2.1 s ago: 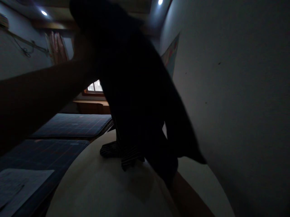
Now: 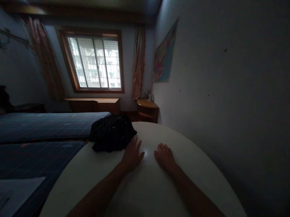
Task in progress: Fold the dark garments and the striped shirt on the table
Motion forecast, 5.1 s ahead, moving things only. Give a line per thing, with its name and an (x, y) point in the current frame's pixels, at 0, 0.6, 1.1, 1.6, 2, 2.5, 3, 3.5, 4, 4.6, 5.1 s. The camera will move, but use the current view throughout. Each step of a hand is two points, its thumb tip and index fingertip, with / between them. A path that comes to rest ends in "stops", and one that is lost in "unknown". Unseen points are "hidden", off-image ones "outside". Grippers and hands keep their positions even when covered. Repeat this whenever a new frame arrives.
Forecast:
black shirt with white stripes: (105, 127) (105, 127) (105, 127) (105, 127) (104, 126) (98, 121) (103, 133) (106, 153) (115, 162) (132, 178) (129, 173)
bundle of dark garments: (117, 136) (117, 136) (117, 136) (117, 136) (117, 136) (117, 136) (117, 136) (120, 131) (119, 135) stops
left hand: (142, 152)/(140, 141) (144, 161)/(144, 152) (144, 161)/(145, 152) (125, 133)/(126, 128) (113, 129)/(111, 127) (97, 126)/(92, 121) (122, 139)/(123, 140) (124, 131)/(124, 125) (122, 143)/(126, 127) (116, 134)/(121, 125) (133, 151)/(127, 127)
right hand: (156, 151)/(158, 145) (151, 161)/(152, 149) (151, 160)/(151, 149) (151, 159)/(152, 149) (151, 160)/(152, 149) (151, 159)/(152, 149) (129, 157)/(132, 138) (117, 171)/(114, 162) unknown

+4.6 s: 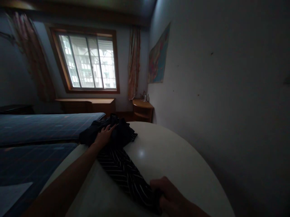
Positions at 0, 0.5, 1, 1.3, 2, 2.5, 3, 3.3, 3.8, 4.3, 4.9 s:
black shirt with white stripes: (125, 175) (122, 171) (125, 169) (144, 174) (156, 167) (160, 174) (150, 195) (148, 193) (143, 192) (143, 190) (145, 192)
bundle of dark garments: (110, 132) (110, 133) (107, 132) (106, 134) (101, 143) stops
left hand: (110, 134)/(116, 125) (127, 150)/(122, 127) (113, 142)/(117, 131) (102, 147)/(110, 136) (135, 157)/(138, 139) (157, 207)/(160, 179) (142, 165)/(143, 150) (135, 171)/(139, 164) (133, 162)/(134, 148) (129, 150)/(129, 153) (133, 162)/(135, 159)
right hand: (155, 202)/(155, 201) (122, 195)/(128, 158) (140, 186)/(135, 183) (179, 175)/(173, 174) (176, 148)/(172, 147) (170, 155)/(172, 147) (153, 174)/(146, 158) (152, 160)/(151, 146) (148, 165)/(147, 147) (158, 158)/(153, 155) (154, 158)/(152, 156)

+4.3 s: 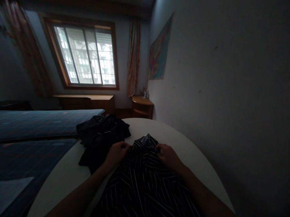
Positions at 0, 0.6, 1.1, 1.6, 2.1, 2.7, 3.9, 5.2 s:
black shirt with white stripes: (144, 184) (146, 185) (145, 190) (146, 183) (145, 187) (145, 186) (146, 183) (150, 183)
left hand: (130, 146)/(130, 148) (134, 158)/(136, 154) (136, 158)/(138, 153) (133, 146)/(132, 149) (138, 157)/(138, 152) (129, 142)/(130, 139) (132, 160)/(137, 151) (128, 159)/(132, 160)
right hand: (158, 153)/(154, 150) (154, 153)/(153, 152) (150, 159)/(147, 155) (165, 147)/(161, 144) (160, 146)/(156, 143) (157, 157)/(154, 145) (159, 154)/(161, 157) (178, 141)/(178, 142)

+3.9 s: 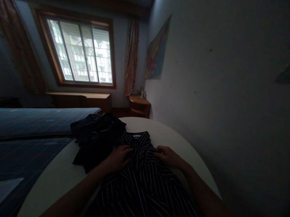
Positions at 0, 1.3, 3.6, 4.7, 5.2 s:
black shirt with white stripes: (141, 181) (146, 181) (140, 175) (141, 175) (139, 173)
left hand: (128, 159)/(133, 149) (124, 158)/(128, 158) (90, 128)/(82, 124) (103, 165)/(109, 163) (106, 138)/(108, 138)
right hand: (155, 152)/(157, 155) (173, 139)/(173, 140) (174, 141)/(173, 139) (171, 149)/(170, 147) (171, 155)/(164, 140)

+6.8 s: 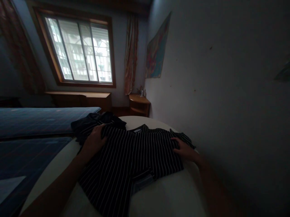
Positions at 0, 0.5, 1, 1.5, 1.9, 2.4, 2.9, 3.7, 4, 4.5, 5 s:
black shirt with white stripes: (134, 158) (133, 152) (132, 153) (133, 153) (136, 153) (138, 154) (133, 153) (135, 156) (138, 157) (139, 158) (140, 157)
left hand: (106, 135)/(107, 124) (102, 131)/(104, 131) (104, 130)/(106, 130) (137, 165)/(143, 158) (139, 163)/(148, 159) (139, 182)/(144, 178) (140, 163)/(143, 160) (147, 183)/(158, 177) (148, 200)/(161, 190) (136, 181)/(138, 178) (137, 178)/(139, 181)
right hand: (173, 149)/(170, 139) (172, 139)/(175, 125) (174, 135)/(173, 130) (171, 143)/(172, 142) (176, 134)/(175, 132) (175, 142)/(173, 134) (177, 136)/(179, 131) (173, 142)/(171, 140) (185, 138)/(180, 144) (159, 162)/(161, 161) (155, 184)/(152, 179)

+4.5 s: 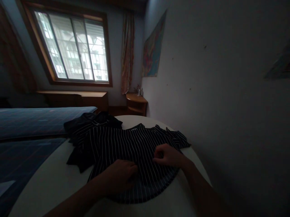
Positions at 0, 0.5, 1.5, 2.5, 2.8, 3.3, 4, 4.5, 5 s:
black shirt with white stripes: (135, 158) (136, 157) (134, 162) (136, 171) (139, 171) (139, 172) (135, 164) (133, 158) (136, 159)
left hand: (132, 182)/(133, 179) (132, 178)/(134, 181) outside outside/(155, 207) (133, 187)/(140, 163) (130, 166)/(129, 160) (122, 133)/(123, 129) (124, 123)/(126, 123) (136, 130)/(136, 125)
right hand: (154, 161)/(157, 160) (150, 183)/(147, 179) (156, 216)/(157, 215) (168, 188)/(165, 176) (158, 177)/(153, 158) (153, 176)/(155, 166) (144, 138)/(142, 132) (140, 130)/(142, 126) (139, 127)/(140, 124)

